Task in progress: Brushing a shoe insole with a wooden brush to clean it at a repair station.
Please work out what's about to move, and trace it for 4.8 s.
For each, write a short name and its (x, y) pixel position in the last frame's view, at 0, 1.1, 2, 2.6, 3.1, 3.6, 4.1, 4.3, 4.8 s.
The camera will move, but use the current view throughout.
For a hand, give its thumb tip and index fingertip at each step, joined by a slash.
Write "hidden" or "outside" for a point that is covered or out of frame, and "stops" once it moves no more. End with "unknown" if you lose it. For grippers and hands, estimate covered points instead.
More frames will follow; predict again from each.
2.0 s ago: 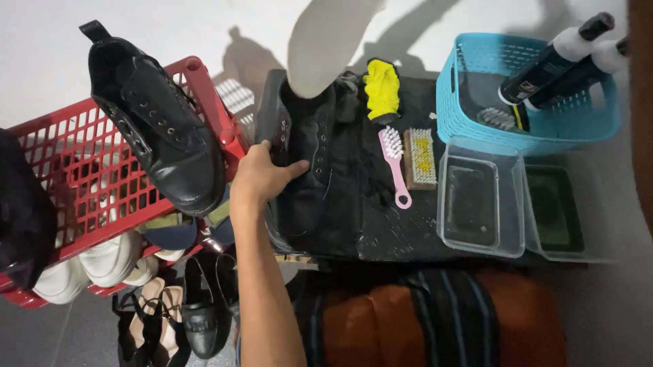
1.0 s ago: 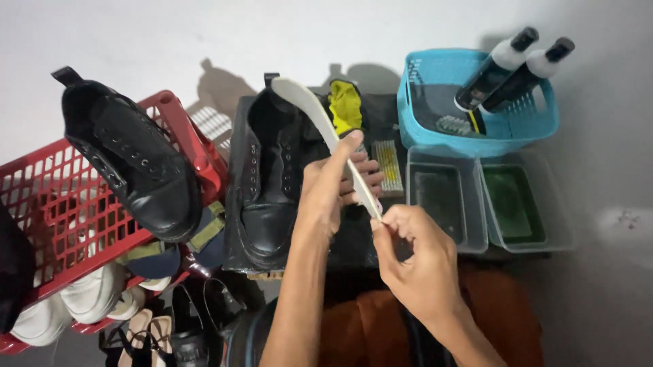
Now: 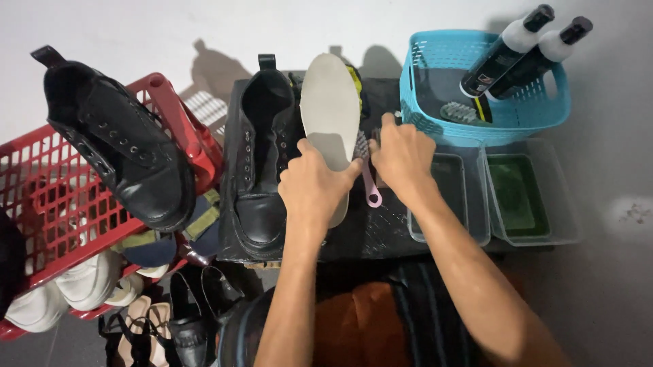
beige shoe insole: (330, 138) (330, 147) (327, 150) (330, 149) (339, 151) (342, 140) (332, 128) (330, 131) (332, 134)
wooden scrub brush: (380, 148) (375, 145) (378, 140) (390, 137) (421, 127) (562, 146) (528, 179) (520, 181) (531, 175)
left hand: (357, 164)/(310, 150) (358, 168)/(309, 164) (353, 175)/(305, 162) (357, 169)/(307, 162) (363, 166)/(309, 164) (360, 158)/(322, 162) (358, 156)/(311, 156) stops
right hand: (372, 145)/(389, 128) (377, 157)/(390, 122) (362, 148)/(400, 107) (379, 139)/(403, 129) (419, 125)/(436, 129) (559, 169)/(563, 154) (514, 191)/(545, 187) (509, 193)/(534, 191) (522, 179)/(544, 180)

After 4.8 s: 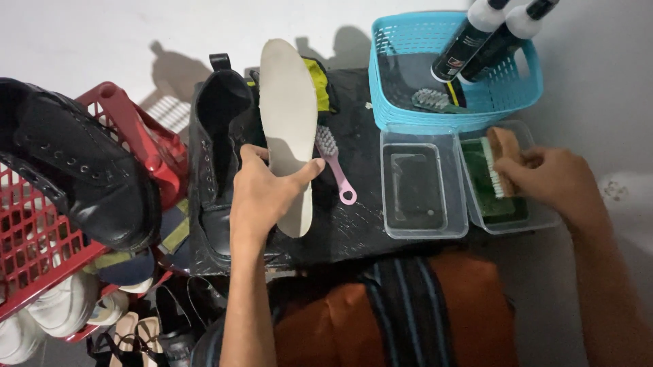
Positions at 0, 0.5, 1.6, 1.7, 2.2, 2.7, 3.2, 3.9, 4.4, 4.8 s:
beige shoe insole: (290, 136) (293, 139) (308, 159) (308, 159) (302, 159) (291, 163) (306, 167) (308, 159) (295, 162) (288, 153)
wooden scrub brush: (503, 161) (490, 163) (331, 122) (330, 112) (317, 107) (308, 123) (330, 84) (331, 85) (317, 130) (335, 110)
left hand: (318, 163)/(270, 161) (321, 165)/(273, 155) (318, 188)/(306, 136) (318, 186)/(307, 132) (303, 189)/(300, 136) (293, 191)/(293, 138) (300, 197)/(305, 144) (303, 195)/(308, 141) (294, 193)/(297, 139) (287, 187)/(286, 134)
right hand: (495, 166)/(518, 164) (491, 176)/(502, 153) (330, 145)/(338, 106) (329, 139)/(338, 99) (317, 133)/(321, 94) (308, 143)/(311, 105) (323, 114)/(334, 79) (324, 117)/(334, 90) (318, 150)/(321, 111) (328, 141)/(337, 100)

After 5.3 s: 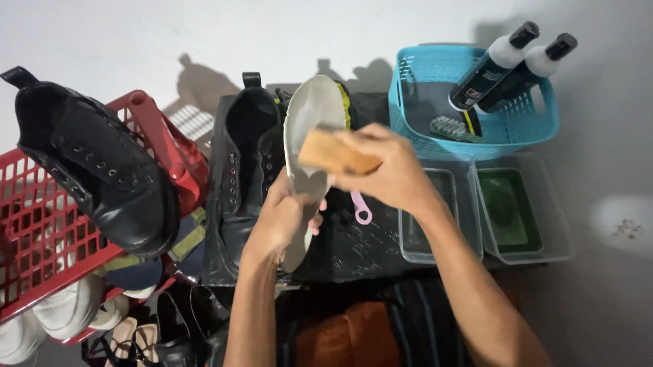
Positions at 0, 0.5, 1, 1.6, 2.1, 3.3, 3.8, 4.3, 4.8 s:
beige shoe insole: (309, 175) (311, 169) (313, 168) (318, 168) (322, 179) (343, 184) (341, 176) (340, 179) (348, 180)
wooden scrub brush: (339, 154) (350, 141) (356, 130) (353, 121) (340, 154) (376, 108) (366, 130) (360, 139) (400, 106)
left hand: (312, 200)/(317, 166) (311, 198)/(317, 167) (314, 197)/(320, 165) (319, 200)/(325, 164) (324, 206)/(339, 172) (334, 212)/(352, 174) stops
right hand: (337, 174)/(343, 132) (347, 177)/(349, 133) (348, 166)/(356, 125) (346, 151)/(358, 108) (337, 173)/(341, 130) (364, 129)/(386, 95) (355, 159)/(369, 119) (353, 158)/(368, 123) (381, 128)/(402, 100)

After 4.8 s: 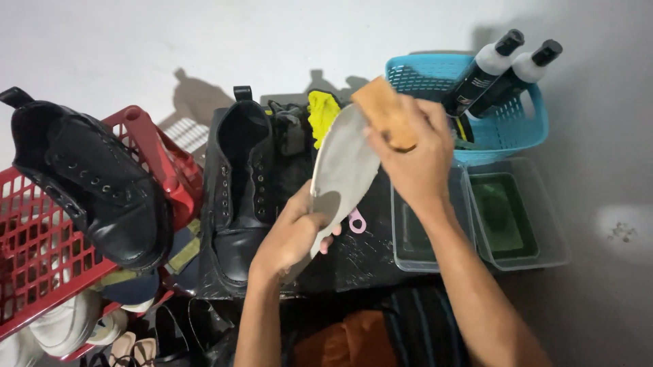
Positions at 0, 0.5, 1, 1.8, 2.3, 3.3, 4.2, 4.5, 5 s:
beige shoe insole: (338, 189) (334, 184) (320, 164) (327, 183) (337, 194) (343, 192) (356, 187) (353, 185) (351, 182)
wooden scrub brush: (386, 114) (368, 132) (352, 147) (356, 177) (355, 176) (367, 167) (401, 131) (382, 145) (390, 142)
left hand: (328, 221)/(345, 181) (327, 196)/(350, 180) (294, 160)/(329, 178) (307, 174)/(325, 160) (320, 180)/(338, 164) (326, 181)/(347, 173) (335, 179)/(358, 179) (330, 179)/(355, 182) (327, 176)/(354, 181)
right hand: (368, 136)/(387, 108) (358, 156)/(375, 118) (339, 172)/(354, 133) (346, 197)/(357, 153) (347, 196)/(362, 145) (362, 183)/(376, 138) (383, 157)/(407, 117) (371, 168)/(390, 125) (372, 164)/(393, 126)

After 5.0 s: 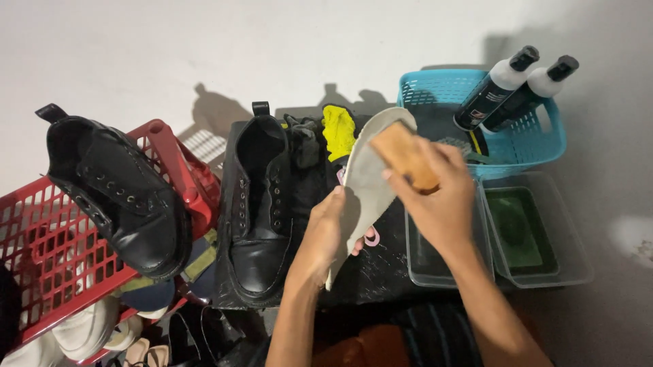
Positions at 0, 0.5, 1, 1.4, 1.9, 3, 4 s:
beige shoe insole: (366, 196) (339, 176) (321, 160) (308, 155) (321, 163) (318, 159) (309, 166)
wooden scrub brush: (405, 157) (378, 174) (362, 204) (350, 214) (353, 229) (352, 218) (351, 229)
left hand: (342, 189)/(369, 195) (324, 179)/(349, 179) (310, 168)/(334, 159) (289, 167)/(331, 161) (304, 167)/(348, 170) (293, 166)/(337, 167) (286, 166)/(327, 165)
right hand: (387, 178)/(409, 141) (365, 199)/(376, 160) (357, 238)/(349, 185) (342, 245)/(342, 188) (347, 260)/(336, 202) (344, 252)/(339, 200) (343, 266)/(336, 207)

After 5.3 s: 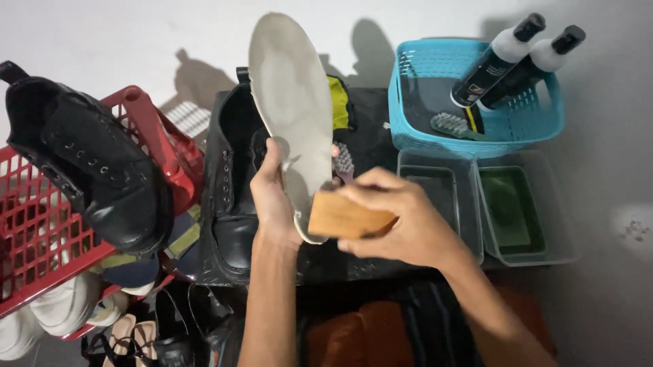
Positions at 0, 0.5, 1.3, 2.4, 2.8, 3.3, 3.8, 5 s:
beige shoe insole: (300, 127) (293, 136) (319, 145) (332, 144) (312, 156) (337, 167) (337, 164) (338, 161)
wooden scrub brush: (352, 216) (343, 208) (347, 209) (360, 177) (352, 199) (361, 176) (368, 175) (513, 171)
left hand: (275, 135)/(320, 137) (265, 139)/(314, 144) (297, 147)/(344, 158) (321, 142)/(359, 154) (279, 146)/(329, 140) (318, 147)/(364, 163) (309, 139)/(363, 154) (302, 143)/(367, 153)
right hand: (339, 252)/(336, 195) (334, 249)/(332, 195) (336, 239)/(339, 188) (347, 198)/(364, 159) (345, 225)/(346, 179) (350, 195)/(360, 153) (347, 197)/(365, 150) (491, 196)/(513, 152)

